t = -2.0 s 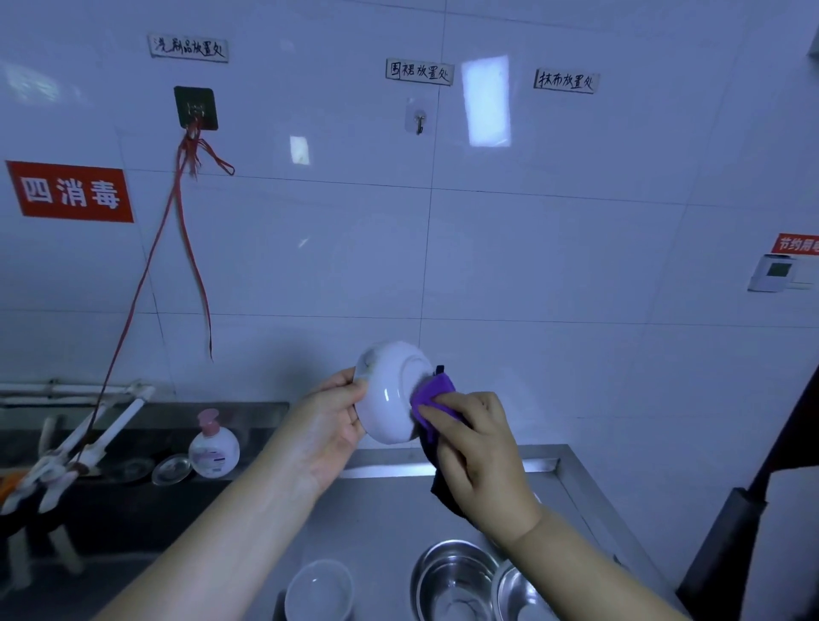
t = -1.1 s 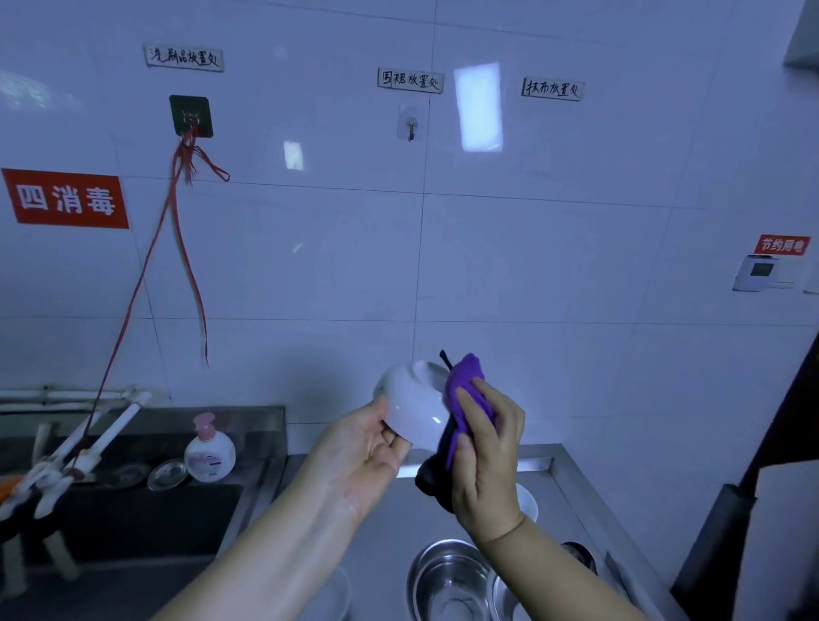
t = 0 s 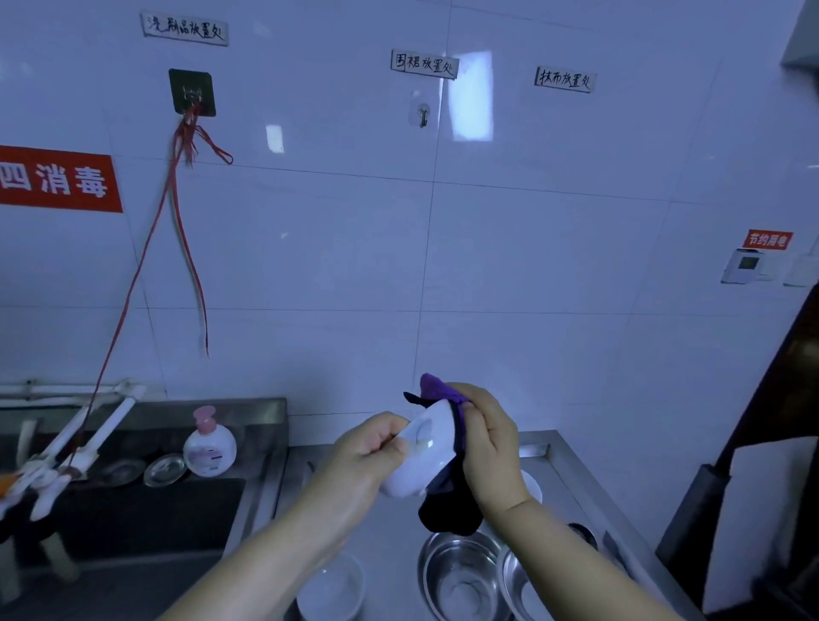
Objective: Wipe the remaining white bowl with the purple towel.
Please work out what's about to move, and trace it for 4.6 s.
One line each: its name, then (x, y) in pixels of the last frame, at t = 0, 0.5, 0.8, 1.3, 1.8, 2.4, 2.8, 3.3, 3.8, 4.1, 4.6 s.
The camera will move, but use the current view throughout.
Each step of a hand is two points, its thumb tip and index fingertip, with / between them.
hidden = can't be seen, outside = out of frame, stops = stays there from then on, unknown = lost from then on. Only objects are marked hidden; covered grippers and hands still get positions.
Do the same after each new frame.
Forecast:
purple towel: (450, 448) (527, 600) (605, 595) (612, 541) (601, 538) (571, 530) (488, 546) (444, 602) (418, 574) (427, 531) (452, 433)
white bowl: (420, 449) (428, 486) (492, 483) (521, 472) (516, 482) stops
white bowl: (331, 589) (331, 589) (331, 589) (331, 589) (331, 589) (331, 589) (331, 589) (336, 591) (369, 509) (387, 457) (392, 427)
left hand: (407, 443)/(421, 449) (433, 470)/(434, 480) (487, 483)/(488, 490) (510, 507)/(521, 496) (506, 522)/(519, 507) (479, 519)/(480, 512) (328, 606)/(308, 605) (315, 620)/(313, 618) (327, 523)/(330, 505) (346, 479)/(352, 438) (362, 413)/(345, 438)
right hand: (463, 408)/(431, 388) (522, 542)/(501, 534) (593, 537)/(576, 525) (602, 516)/(593, 502) (590, 512)/(577, 497) (553, 498)/(542, 487) (474, 507)/(458, 499) (443, 552)/(423, 547) (395, 512)/(401, 502) (419, 458)/(413, 479) (466, 386)/(468, 390)

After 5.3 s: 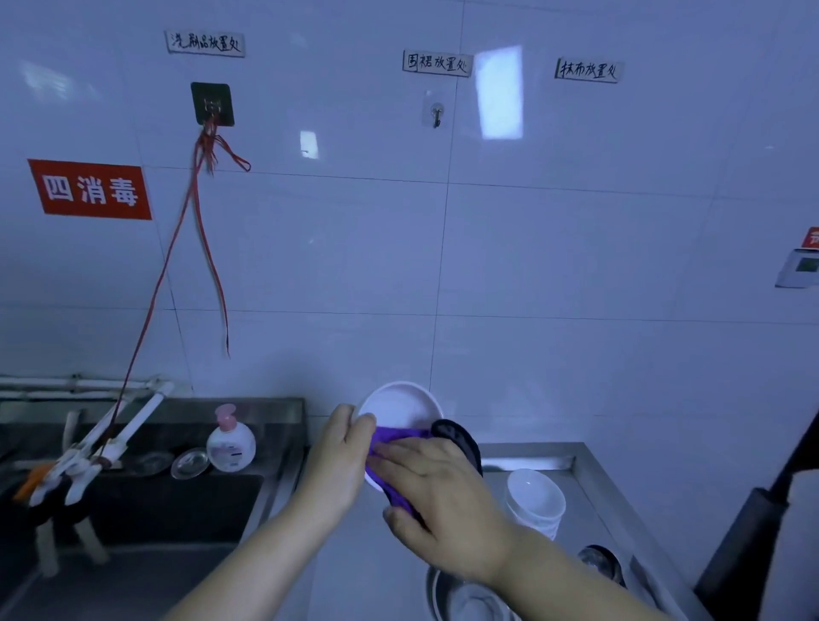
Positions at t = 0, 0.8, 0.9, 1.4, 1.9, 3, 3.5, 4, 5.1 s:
purple towel: (403, 451) (427, 442) (423, 453) (432, 482) (424, 463) (448, 472) (436, 476) (450, 463) (477, 510)
white bowl: (399, 425) (405, 442) (413, 432) (414, 463) (425, 417) (419, 466) (432, 430) (440, 420) (425, 461)
left hand: (369, 421)/(353, 437) (371, 430)/(359, 432) (376, 428)/(366, 429) (401, 438)/(412, 433) (392, 407)/(412, 376) (405, 443)/(440, 417) (398, 440)/(416, 390) (413, 451)/(426, 392) (403, 507)/(412, 494)
right hand: (387, 507)/(366, 462) (432, 462)/(416, 445) (421, 479)/(411, 454) (427, 487)/(406, 484) (408, 463)/(398, 447) (437, 486)/(418, 490) (416, 478)/(409, 466) (440, 461)/(428, 450) (451, 500)/(435, 487)

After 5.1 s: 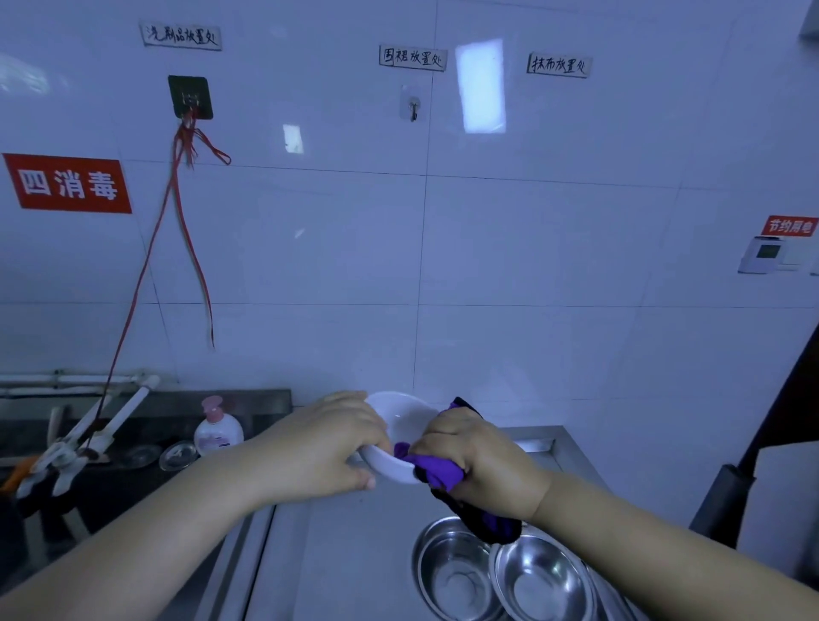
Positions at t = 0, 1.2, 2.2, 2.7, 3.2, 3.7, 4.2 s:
purple towel: (448, 476) (450, 434) (434, 375) (419, 382) (406, 367) (447, 391) (444, 424)
white bowl: (401, 435) (414, 394) (386, 377) (376, 377) (377, 375) (403, 385) (402, 414)
left hand: (378, 474)/(388, 463) (393, 411)/(417, 392) (358, 375)/(372, 361) (356, 374)/(364, 361) (392, 377)/(381, 374) (376, 377)/(393, 372) (371, 406)/(395, 398)
right hand: (424, 468)/(410, 457) (447, 356)/(420, 339) (434, 390)/(421, 373) (428, 399)/(412, 376) (401, 394)/(384, 362) (460, 394)/(447, 353) (459, 380)/(427, 352)

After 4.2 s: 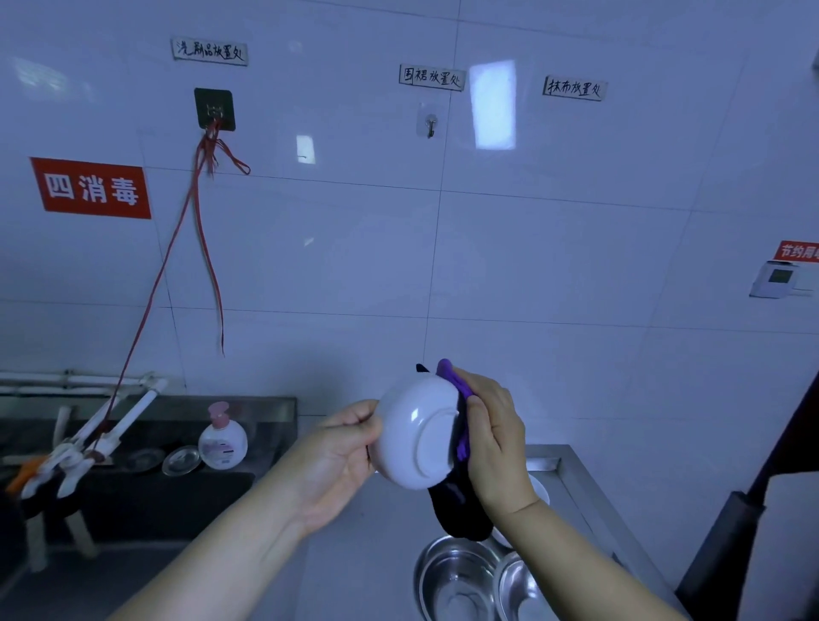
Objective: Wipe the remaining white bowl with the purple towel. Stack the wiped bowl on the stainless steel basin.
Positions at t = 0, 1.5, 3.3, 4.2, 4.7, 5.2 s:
purple towel: (458, 442) (373, 561) outside outside stops
white bowl: (417, 430) (391, 437) (527, 473) (527, 476) (521, 481) (520, 482)
left hand: (387, 421)/(409, 413) (366, 450)/(373, 457) (513, 489)/(520, 490) (512, 479)/(509, 460) (503, 467)/(499, 473) (511, 473)/(503, 478)
right hand: (474, 397)/(443, 368) (406, 480)/(394, 486) outside (540, 572)/(537, 582) (545, 481)/(532, 482) (541, 474)/(521, 486)

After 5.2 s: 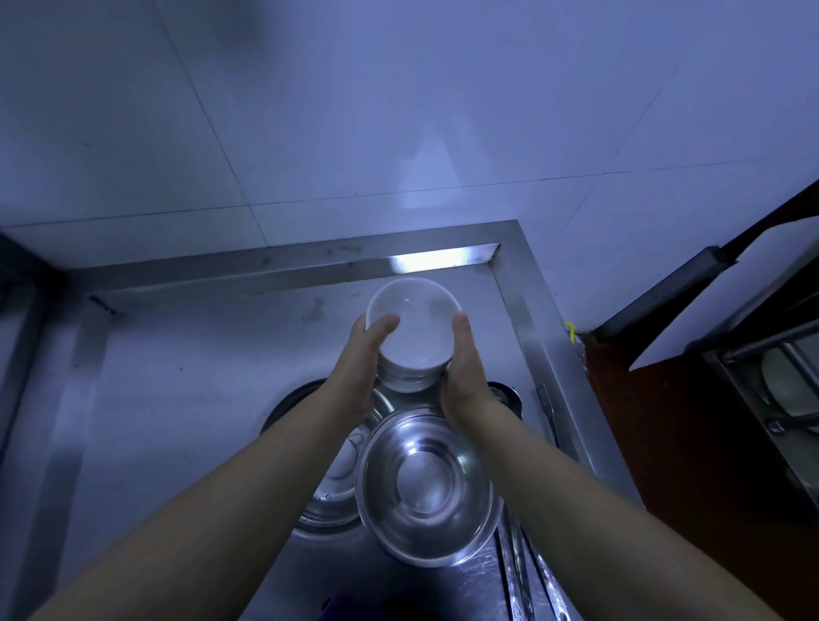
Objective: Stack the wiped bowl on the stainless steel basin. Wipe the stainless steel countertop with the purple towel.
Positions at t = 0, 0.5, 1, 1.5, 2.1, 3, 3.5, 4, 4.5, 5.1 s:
purple towel: (358, 609) (358, 609) (358, 609) (358, 609) (358, 609) (358, 609) (358, 609) outside outside outside
white bowl: (413, 324) (441, 351) (451, 455) (438, 488) (439, 483) stops
stack of white bowls: (411, 371) (431, 402) (440, 496) (428, 527) (423, 518) (421, 487) stops
left hand: (395, 315)/(389, 312) (420, 346)/(411, 328) (437, 466)/(437, 428) (428, 494)/(433, 452) (416, 480)/(420, 446) (232, 584)/(249, 544) (342, 531)/(351, 498) (311, 569)/(326, 531) outside outside
right hand: (451, 312)/(423, 318) (494, 346)/(440, 347) (499, 449)/(465, 426) (476, 482)/(447, 458) (484, 477)/(466, 464) (412, 613)/(407, 589) (490, 552)/(484, 543) outside outside outside

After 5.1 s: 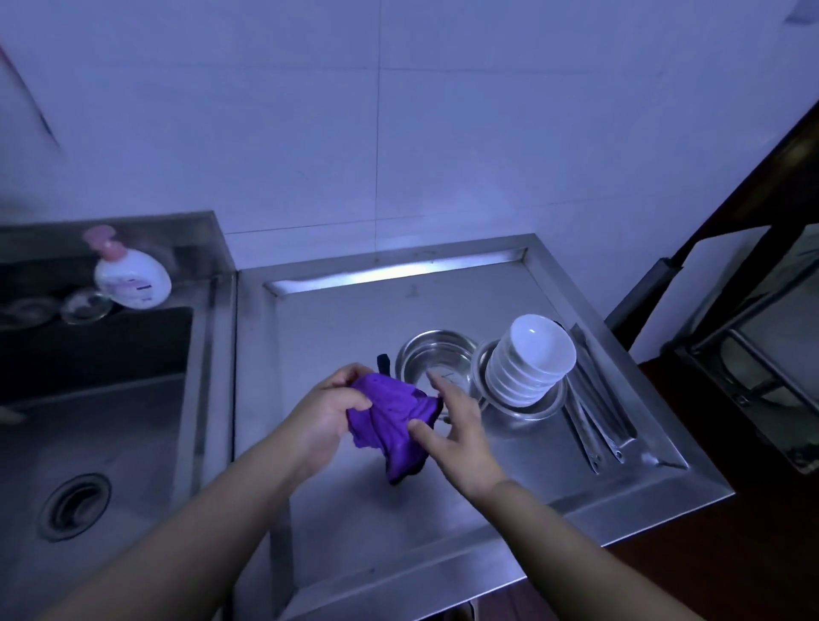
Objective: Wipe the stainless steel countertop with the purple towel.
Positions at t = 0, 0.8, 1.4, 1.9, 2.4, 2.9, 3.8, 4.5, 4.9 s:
purple towel: (390, 420) (356, 406) (333, 542) (320, 472) (315, 423) (360, 479) (345, 339) (311, 306) (297, 321)
left hand: (367, 413)/(376, 389) (322, 400)/(325, 390) (272, 537)/(288, 531) (210, 460)/(224, 444) (233, 428)/(240, 408) (248, 395)/(248, 371) (257, 395)/(253, 371) (258, 394)/(254, 370) (251, 387)/(250, 369)
right hand: (409, 426)/(420, 376) (387, 397)/(383, 396) (321, 556)/(321, 535) (287, 501)/(283, 452) (282, 441)/(285, 406) (324, 521)/(352, 463) (301, 339)/(339, 312) (281, 319)/(287, 288) (272, 339)/(268, 305)

